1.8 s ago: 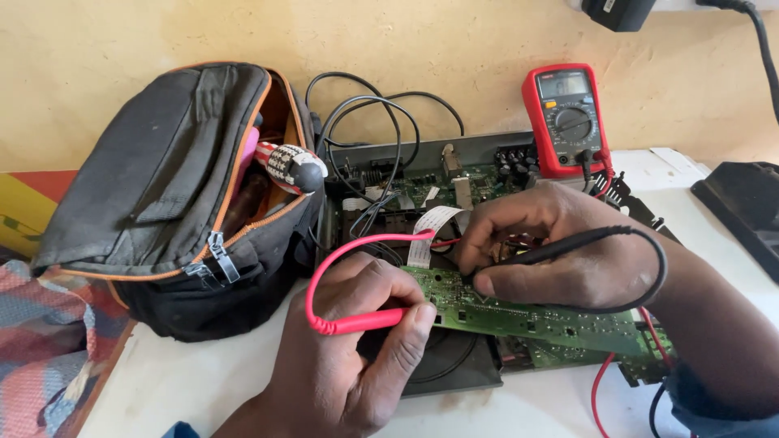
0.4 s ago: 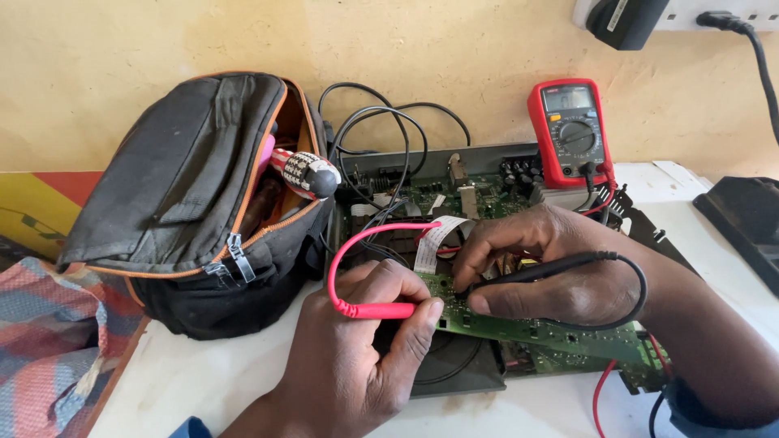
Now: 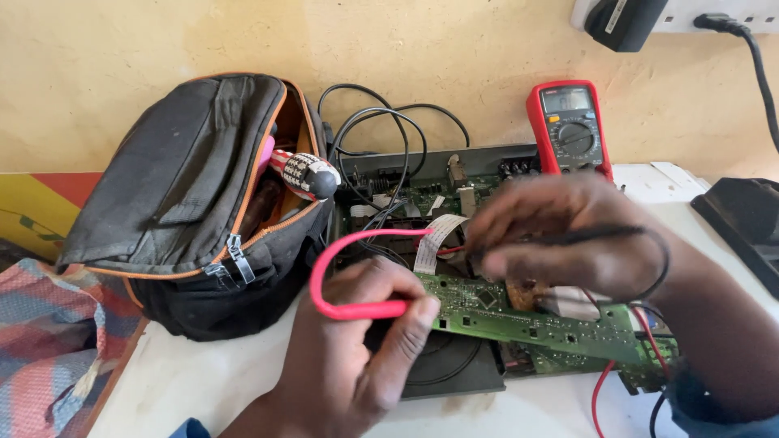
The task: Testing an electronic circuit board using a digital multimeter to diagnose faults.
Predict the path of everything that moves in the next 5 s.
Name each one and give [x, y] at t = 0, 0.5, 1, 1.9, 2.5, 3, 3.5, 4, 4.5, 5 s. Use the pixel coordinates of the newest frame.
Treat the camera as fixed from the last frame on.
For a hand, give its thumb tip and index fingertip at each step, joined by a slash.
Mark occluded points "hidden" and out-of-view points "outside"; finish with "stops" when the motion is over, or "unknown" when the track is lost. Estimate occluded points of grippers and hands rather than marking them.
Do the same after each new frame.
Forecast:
red multimeter probe: [377, 309] [328, 227] [364, 136] [383, 160] [393, 175] stops
black multimeter probe: [548, 240] [548, 155] [533, 156] [536, 172] [519, 183] stops
left hand: [429, 305]/[422, 310] [359, 223]/[363, 228] [401, 142]/[411, 157] [395, 166]/[394, 181] [402, 185]/[400, 197] stops
right hand: [493, 271]/[472, 250] [526, 157]/[511, 151] [523, 161]/[512, 161] [520, 175]/[514, 169] [511, 185]/[501, 182] stops

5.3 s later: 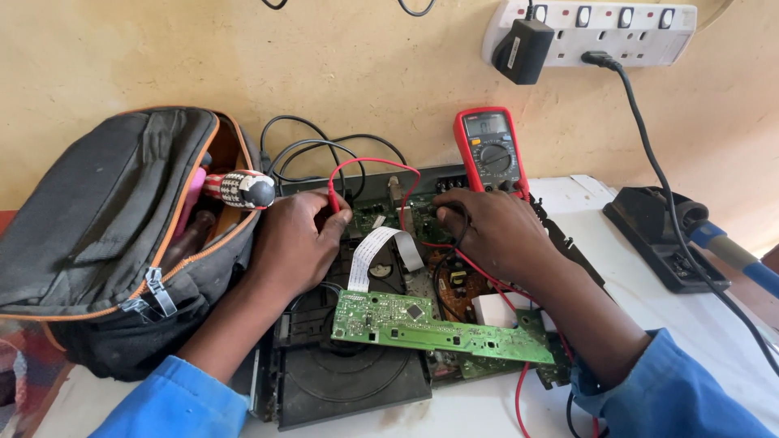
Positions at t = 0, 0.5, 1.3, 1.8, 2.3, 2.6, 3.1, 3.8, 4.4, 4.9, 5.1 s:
black multimeter probe: [453, 206] [453, 207] [453, 205] [454, 205] [456, 200] [464, 179] [467, 184] [468, 182] [468, 181] [463, 188] [463, 189]
right hand: [443, 208]/[436, 206] [443, 208]/[434, 205] [443, 206]/[435, 203] [443, 210]/[436, 204] [442, 201]/[441, 205] [449, 188]/[465, 210] [456, 190]/[475, 215] [456, 186]/[472, 211] [456, 188]/[473, 212] [457, 202]/[468, 212] [454, 204]/[470, 213]

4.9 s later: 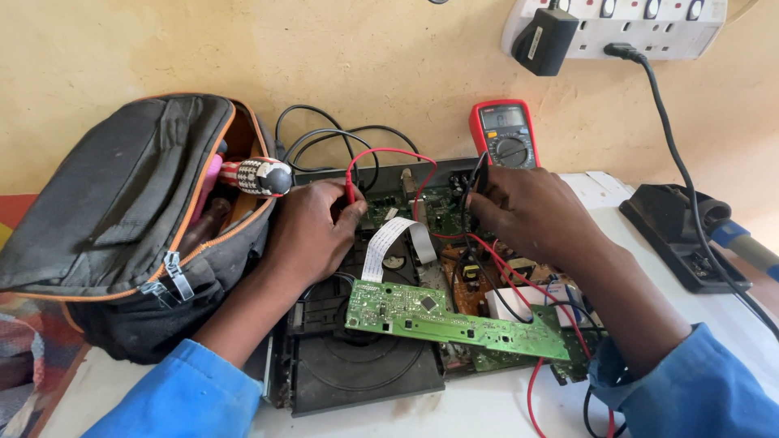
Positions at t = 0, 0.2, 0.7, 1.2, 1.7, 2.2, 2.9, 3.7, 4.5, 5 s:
black multimeter probe: [480, 181] [479, 183] [473, 185] [476, 185] [486, 191] stops
right hand: [472, 196]/[483, 205] [469, 197]/[485, 207] [466, 196]/[480, 210] [470, 199]/[479, 209] [477, 206]/[482, 209] [484, 213]/[494, 214] [485, 210]/[494, 218] [477, 208]/[488, 220] stops

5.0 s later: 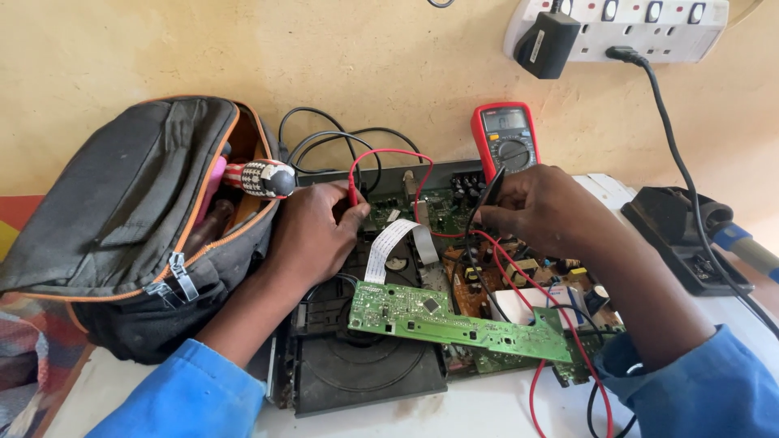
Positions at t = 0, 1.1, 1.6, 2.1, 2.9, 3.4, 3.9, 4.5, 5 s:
red multimeter probe: [354, 195] [355, 195] [353, 194] [352, 194] [353, 194] [354, 195] [363, 162] [367, 183] [368, 179]
black multimeter probe: [492, 195] [489, 195] [509, 183] [504, 192] stops
left hand: [360, 202]/[362, 216] [361, 202]/[363, 215] [359, 201]/[363, 214] [358, 201]/[362, 213] [360, 200]/[362, 214] [364, 204]/[368, 212] [372, 156]/[378, 162] [371, 189]/[383, 185] [374, 187]/[383, 184]
right hand: [480, 213]/[492, 224] [476, 214]/[485, 221] [482, 192]/[480, 189] [485, 202]/[481, 197] [478, 206]/[479, 200] [478, 207]/[477, 200] [481, 206]/[479, 199] stops

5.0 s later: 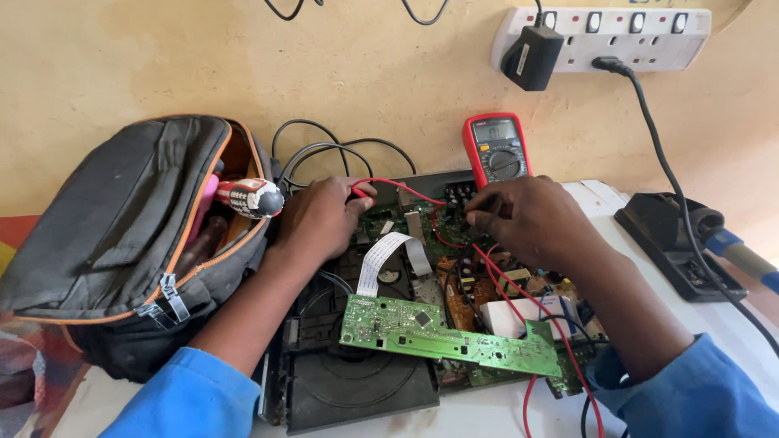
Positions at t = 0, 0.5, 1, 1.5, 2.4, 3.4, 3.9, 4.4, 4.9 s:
left hand: [366, 201]/[375, 197] [370, 188]/[382, 184] [376, 195]/[390, 190] stops

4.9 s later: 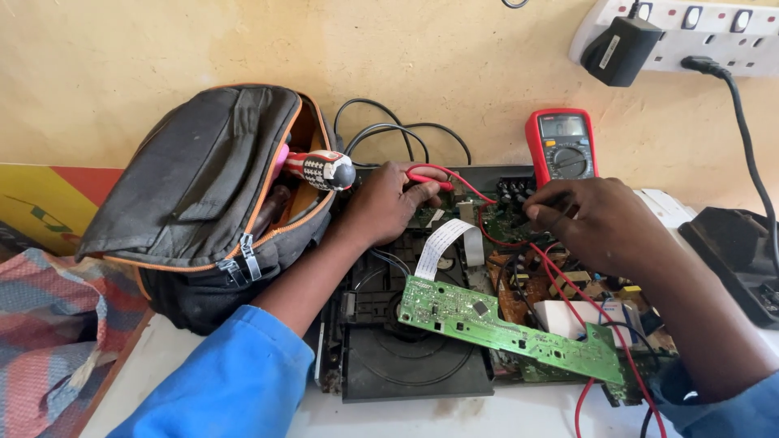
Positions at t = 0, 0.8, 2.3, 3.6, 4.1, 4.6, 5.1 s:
black multimeter probe: [551, 201] [551, 202] [551, 216] stops

